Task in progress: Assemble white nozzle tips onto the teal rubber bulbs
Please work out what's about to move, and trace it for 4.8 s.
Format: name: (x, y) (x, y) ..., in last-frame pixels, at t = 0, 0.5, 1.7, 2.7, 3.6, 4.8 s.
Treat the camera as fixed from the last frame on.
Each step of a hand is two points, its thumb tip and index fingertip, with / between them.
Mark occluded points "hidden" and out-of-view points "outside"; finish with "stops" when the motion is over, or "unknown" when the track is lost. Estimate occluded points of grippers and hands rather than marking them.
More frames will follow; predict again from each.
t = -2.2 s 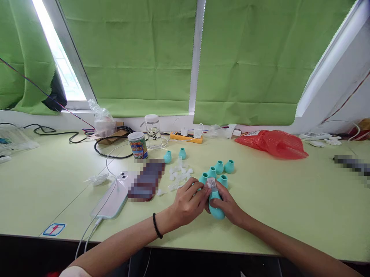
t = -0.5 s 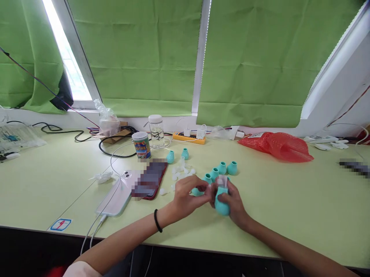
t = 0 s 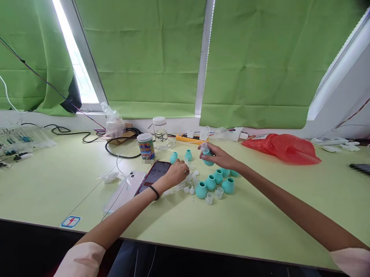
teal rubber bulb: (208, 158) (215, 200) (209, 160) (205, 162) stops
teal rubber bulb: (228, 186) (228, 186) (228, 186) (241, 176) (247, 170) (248, 170)
teal rubber bulb: (201, 191) (201, 191) (201, 191) (205, 192) (220, 158) (218, 163)
teal rubber bulb: (210, 183) (210, 183) (210, 183) (212, 180) (226, 153) (222, 157)
left hand: (188, 172)/(188, 174) (207, 183)/(197, 192) (199, 166)/(200, 161) (217, 180)/(208, 176) (233, 151)/(228, 147) (215, 203)/(210, 190)
right hand: (204, 157)/(201, 152) (204, 199)/(205, 201) (207, 160)/(205, 157) (239, 174)/(241, 172) (250, 160)/(253, 160) (220, 194)/(217, 190)

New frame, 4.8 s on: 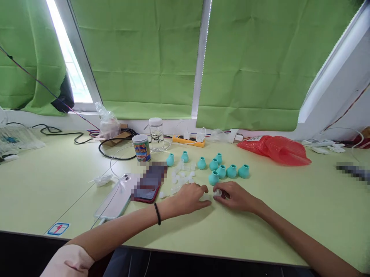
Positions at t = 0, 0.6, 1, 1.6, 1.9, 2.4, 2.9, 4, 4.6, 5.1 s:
clear plastic cap: (217, 193) (227, 181) (227, 183) (228, 186) stops
clear plastic connector tube: hidden hidden hidden hidden hidden (194, 191) (197, 191) (199, 197) (198, 196) (201, 200)
left hand: (212, 205)/(207, 192) (202, 174)/(202, 166) (187, 208)/(183, 182) (188, 205)/(187, 184) (188, 199)/(189, 181) (190, 199)/(197, 187) (195, 198)/(196, 188) (194, 206)/(198, 197) (195, 204)/(197, 201) (199, 207)/(201, 201)
right hand: (217, 196)/(214, 192) (224, 183)/(226, 180) (216, 185)/(213, 181) (196, 196)/(192, 192) (196, 197)/(190, 187) (197, 196)/(192, 190) (199, 197)/(194, 191) (207, 196)/(198, 192) (206, 195)/(199, 193) (204, 194)/(201, 194)

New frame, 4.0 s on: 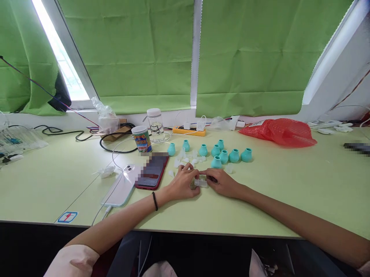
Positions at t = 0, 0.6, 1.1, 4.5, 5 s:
left hand: (196, 189)/(199, 181) (197, 187)/(198, 185) (201, 190)/(202, 184) (179, 257)/(183, 258) unknown
right hand: (208, 179)/(199, 176) (208, 178)/(200, 177) (206, 178)/(203, 178) (235, 246)/(231, 249) (231, 264)/(224, 261)

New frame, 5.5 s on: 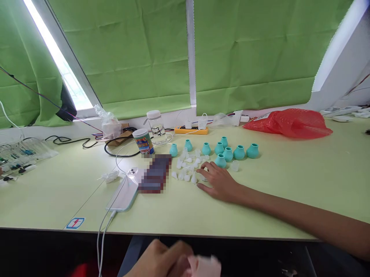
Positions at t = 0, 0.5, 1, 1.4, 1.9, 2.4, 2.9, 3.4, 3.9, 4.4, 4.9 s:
clear plastic connector tube: (208, 178) (208, 176) (211, 171) (212, 166) (211, 166) (212, 169) (211, 168) (210, 171) (211, 173) stops
left hand: (189, 259)/(199, 256) (196, 166)/(197, 163) (207, 176)/(205, 177) (207, 172)/(205, 173) (211, 169)/(210, 169) (213, 170)/(213, 168) (211, 171)/(211, 168) (207, 172)/(212, 167) (208, 172)/(210, 169) (212, 173)/(212, 174) (214, 175)/(212, 173)
right hand: (201, 184)/(199, 173) (207, 178)/(201, 174) (209, 171)/(205, 167) (209, 168)/(207, 167) (210, 162)/(211, 177) (210, 162)/(215, 180) (210, 164)/(217, 181) (209, 167)/(214, 183) (210, 170)/(215, 182) (211, 167)/(217, 183) (211, 169)/(219, 181)

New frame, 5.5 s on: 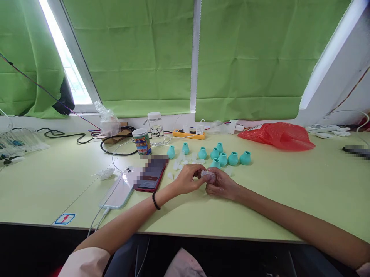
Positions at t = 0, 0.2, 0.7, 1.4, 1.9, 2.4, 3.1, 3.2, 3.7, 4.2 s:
teal rubber bulb: (215, 164) (215, 164) (215, 164) (214, 167) (218, 166) (214, 174) (214, 176) (214, 177) (220, 181) (221, 181)
clear plastic connector tube: (209, 176) (209, 176) (208, 176) (197, 164) (199, 162) (203, 168) (203, 173) (203, 174) (206, 177) (207, 178)
left hand: (209, 177)/(207, 176) (210, 177)/(207, 176) (210, 177)/(207, 176) (202, 169)/(197, 167) (199, 163)/(200, 167) (204, 167)/(202, 172) (206, 176)/(206, 176) (206, 177)/(207, 176) (209, 182)/(211, 177) (210, 183)/(213, 180)
right hand: (206, 171)/(212, 183) (206, 170)/(214, 183) (208, 171)/(214, 183) (212, 168)/(216, 165) (213, 169)/(213, 162) (210, 176)/(210, 175) (212, 181)/(211, 179) (212, 182)/(213, 181) (218, 191)/(217, 187) (218, 190)/(216, 187)

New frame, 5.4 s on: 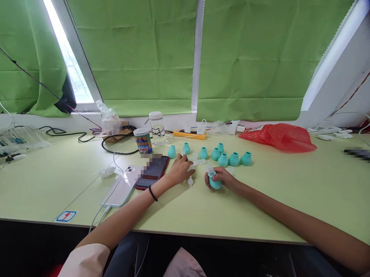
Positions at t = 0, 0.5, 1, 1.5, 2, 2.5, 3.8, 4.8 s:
teal rubber bulb: (215, 181) (217, 179) (216, 177) (216, 172) (218, 171) (216, 175) (217, 178) (215, 184)
white nozzle tip: hidden hidden (193, 164) (197, 163) (200, 163) (199, 168) (200, 170) (202, 165)
left hand: (195, 171)/(193, 165) (194, 171)/(192, 164) (196, 166)/(193, 163) (198, 167)/(194, 165) (199, 165)/(199, 163) (197, 171)/(199, 168) (199, 168)/(201, 171) (200, 160)/(203, 169)
right hand: (212, 180)/(208, 182) (210, 177)/(210, 179) (207, 173)/(208, 170) (207, 173)/(207, 168) (209, 173)/(208, 167) (209, 176)/(207, 169) (208, 173)/(204, 176) (207, 169)/(203, 177)

